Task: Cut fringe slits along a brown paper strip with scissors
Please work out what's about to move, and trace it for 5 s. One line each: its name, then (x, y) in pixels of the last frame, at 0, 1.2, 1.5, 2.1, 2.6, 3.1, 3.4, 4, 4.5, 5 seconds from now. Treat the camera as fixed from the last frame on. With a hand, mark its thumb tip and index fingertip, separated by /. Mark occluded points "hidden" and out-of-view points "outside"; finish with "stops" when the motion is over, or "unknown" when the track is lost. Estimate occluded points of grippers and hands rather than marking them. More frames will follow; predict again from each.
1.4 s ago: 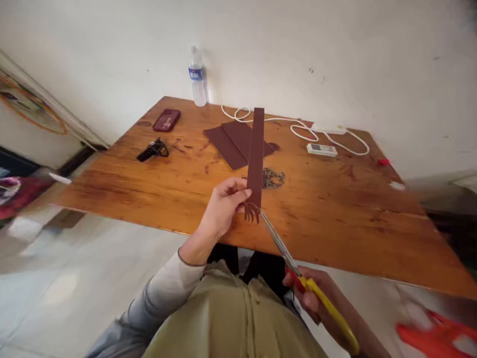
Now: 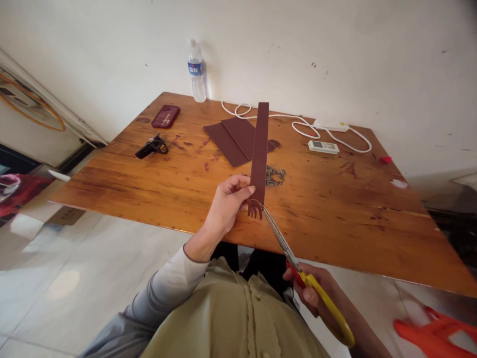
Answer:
right hand: (299, 291)/(285, 284) (307, 289)/(285, 282) (308, 289)/(286, 284) (303, 290)/(289, 284) (310, 290)/(289, 285) (305, 290)/(290, 285) (299, 290)/(289, 283) stops

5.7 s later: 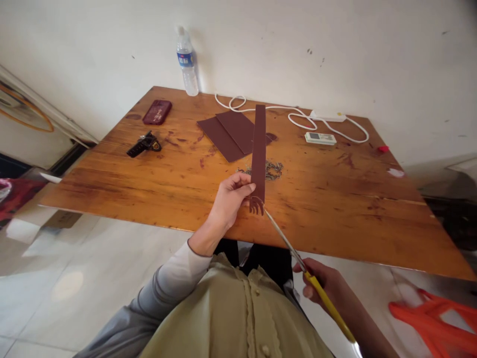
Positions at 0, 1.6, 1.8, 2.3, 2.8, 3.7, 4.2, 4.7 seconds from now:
brown paper strip: (259, 160) (277, 157) (282, 158) (277, 183) (275, 192) (275, 192) (272, 200) (279, 200)
scissors with red and yellow handles: (306, 272) hidden (322, 253) (311, 283) (308, 292) (283, 281) (281, 287) (282, 280)
left hand: (259, 186)/(252, 186) (279, 178)/(269, 177) (283, 180)/(273, 179) (274, 206)/(267, 204) (274, 215)/(264, 213) (274, 222)/(263, 221) (272, 224)/(264, 224) (277, 226)/(270, 225)

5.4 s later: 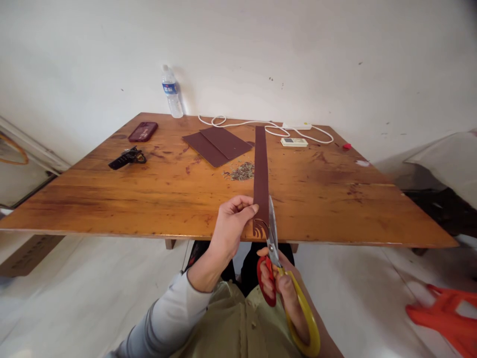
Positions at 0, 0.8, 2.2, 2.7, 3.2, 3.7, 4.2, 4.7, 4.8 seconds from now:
brown paper strip: (261, 181) (264, 180) (261, 195) (264, 194) (263, 201) (264, 196) (267, 200) (273, 203) (272, 205)
scissors with red and yellow handles: (277, 266) (277, 268) (273, 270) (274, 273) (274, 273) (272, 272) (274, 274) (275, 277) (276, 278)
left hand: (262, 207)/(257, 210) (264, 208)/(259, 208) (259, 216)/(253, 221) (261, 217)/(254, 221) (261, 215)/(252, 219) (262, 227)/(257, 234) (265, 231)/(259, 237) stops
right hand: (282, 274)/(258, 258) (287, 276)/(258, 262) (285, 277)/(255, 263) (295, 283)/(255, 274) (291, 282)/(255, 271) (282, 280)/(257, 272) (294, 282)/(256, 276) (292, 286)/(260, 283) (293, 287)/(258, 282)

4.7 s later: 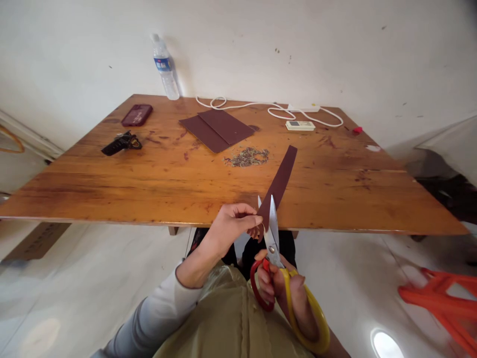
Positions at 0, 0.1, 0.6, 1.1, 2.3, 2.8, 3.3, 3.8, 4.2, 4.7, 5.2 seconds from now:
brown paper strip: (277, 190) (276, 191) (276, 194) (281, 196) (287, 206) (288, 215) (290, 218) (292, 221) (294, 223) (284, 209) (290, 212)
scissors with red and yellow handles: (277, 265) (278, 265) (275, 258) (276, 261) (279, 264) (283, 265) (288, 266) (291, 265) (291, 266) (285, 262) (279, 267)
left hand: (267, 219)/(260, 225) (266, 219)/(258, 225) (272, 219)/(263, 225) (272, 221)/(264, 230) (268, 229)/(263, 230) (265, 232)/(260, 233) (264, 233)/(261, 233) (263, 236)/(261, 235) (263, 237)/(261, 234) (268, 229)/(263, 232) (262, 219)/(259, 226)
right hand: (295, 274)/(261, 269) (296, 275)/(259, 268) (284, 267)/(257, 253) (290, 270)/(258, 252) (289, 274)/(260, 261) (295, 275)/(265, 266) (297, 278)/(269, 266) (294, 277)/(272, 267) (289, 280)/(275, 270) (285, 273)/(267, 256) (282, 276)/(262, 261)

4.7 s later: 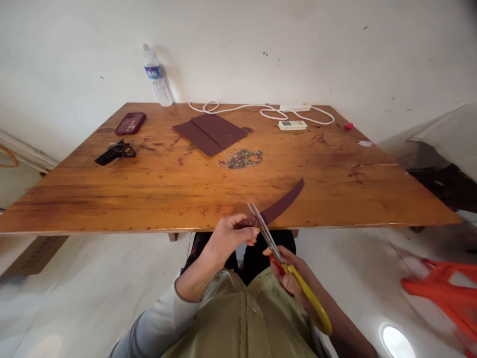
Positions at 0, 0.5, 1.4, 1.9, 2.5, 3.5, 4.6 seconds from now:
brown paper strip: (277, 209) (283, 212) (281, 212) (273, 205) (274, 208) (275, 219) (275, 217)
scissors with red and yellow handles: (282, 263) (276, 268) (276, 269) (276, 270) (288, 279) (293, 283) (299, 281)
left hand: (263, 230)/(258, 233) (256, 221)/(254, 228) (263, 225)/(256, 228) (257, 224)/(249, 224) (254, 222)/(245, 220) (249, 226)/(245, 233) (249, 225)/(244, 232)

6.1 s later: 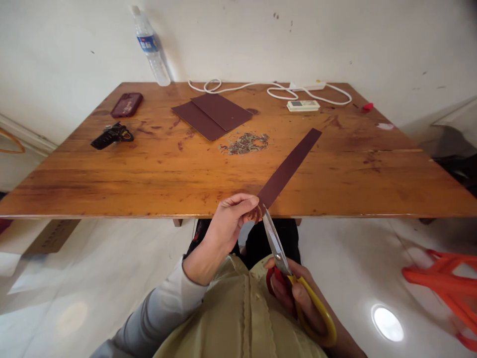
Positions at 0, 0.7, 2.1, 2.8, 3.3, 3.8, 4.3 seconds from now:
brown paper strip: (282, 176) (264, 167) (263, 174) (264, 177) (267, 180) (267, 182) (270, 190)
left hand: (263, 200)/(259, 209) (267, 201)/(260, 207) (266, 202)/(260, 209) (265, 204)/(260, 211) (261, 209)/(254, 213) (260, 210)/(252, 215) (256, 215)/(249, 219)
right hand: (296, 285)/(270, 274) (286, 276)/(263, 264) (290, 269)/(262, 265) (289, 269)/(264, 268) (291, 274)/(269, 276) (293, 275)/(269, 276) (297, 283)/(274, 283)

